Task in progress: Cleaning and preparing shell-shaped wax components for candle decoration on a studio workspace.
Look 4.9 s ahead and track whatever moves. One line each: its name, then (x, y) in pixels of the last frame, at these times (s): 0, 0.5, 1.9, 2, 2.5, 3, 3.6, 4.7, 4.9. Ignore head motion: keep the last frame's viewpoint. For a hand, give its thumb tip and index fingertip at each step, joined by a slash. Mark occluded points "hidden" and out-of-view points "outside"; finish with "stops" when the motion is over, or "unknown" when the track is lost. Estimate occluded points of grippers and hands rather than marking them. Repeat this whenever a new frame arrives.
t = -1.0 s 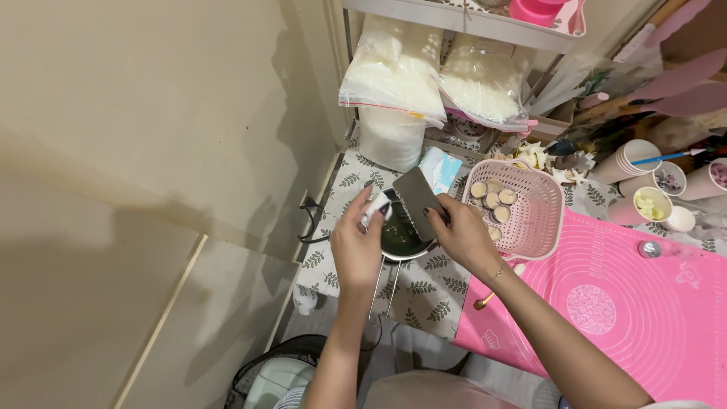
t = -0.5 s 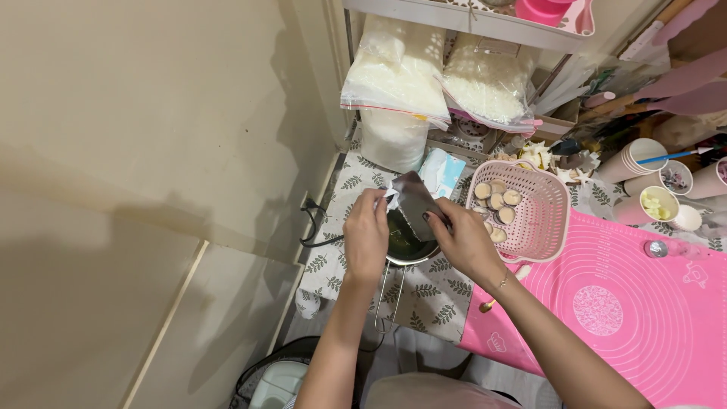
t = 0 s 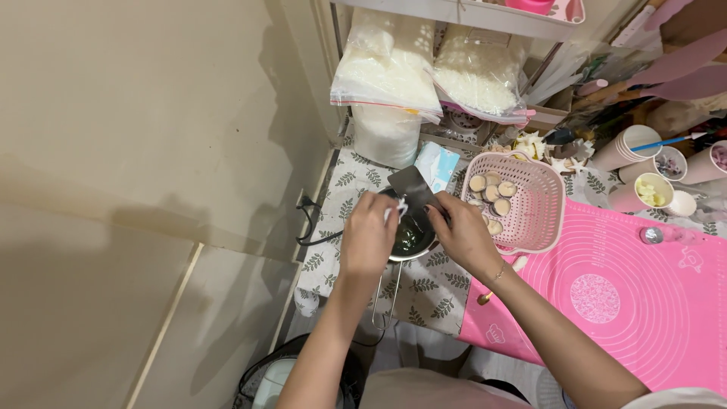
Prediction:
metal scraper: (415, 194) (414, 196) (575, 224) (575, 224) (575, 224) (575, 224) (575, 224) (574, 233) (563, 239)
crumpled white tissue: (394, 209) (386, 211) (524, 282) (566, 297) (568, 337) hidden hidden hidden hidden
pink plastic basket: (513, 202) (513, 202) (513, 202) (513, 202) (513, 202) (513, 202) (513, 202) (552, 222) (542, 231)
left hand: (397, 209)/(395, 206) (384, 213)/(385, 201) (507, 283)/(505, 259) (549, 297)/(545, 274) (566, 337)/(558, 316) (536, 304)/(537, 298) (570, 313)/(571, 291) (465, 260)/(457, 254) (463, 261)/(456, 260)
right hand: (429, 210)/(435, 209) (438, 211)/(437, 203) (566, 287)/(555, 260) (587, 312)/(580, 280) (566, 340)/(562, 332) (534, 307)/(537, 310) (646, 367)/(640, 354) (578, 272)/(561, 270) (568, 275)/(551, 273)

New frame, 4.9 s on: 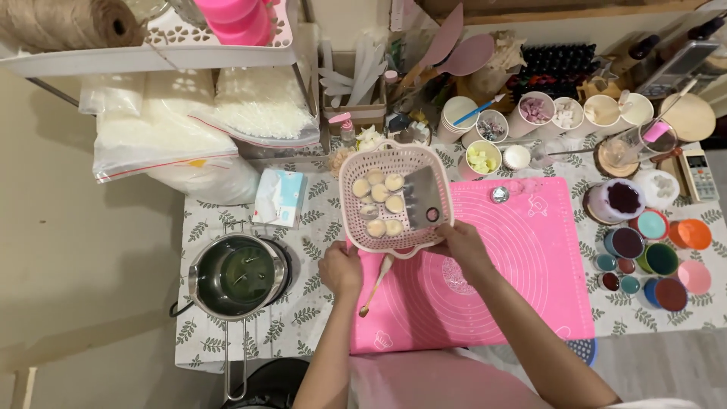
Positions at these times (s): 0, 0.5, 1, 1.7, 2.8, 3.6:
metal scraper: (423, 197) (396, 204) (389, 202) outside hidden hidden
pink plastic basket: (395, 199) (370, 206) (377, 211) stops
left hand: (354, 249)/(349, 250) (331, 277)/(324, 271) (351, 276)/(345, 267) (353, 266)/(346, 250) (368, 268)/(364, 262) (405, 255)/(430, 252)
right hand: (440, 226)/(430, 228) (417, 230)/(418, 222) (398, 225)/(400, 217) outside (459, 274)/(463, 262) (466, 278)/(459, 255)

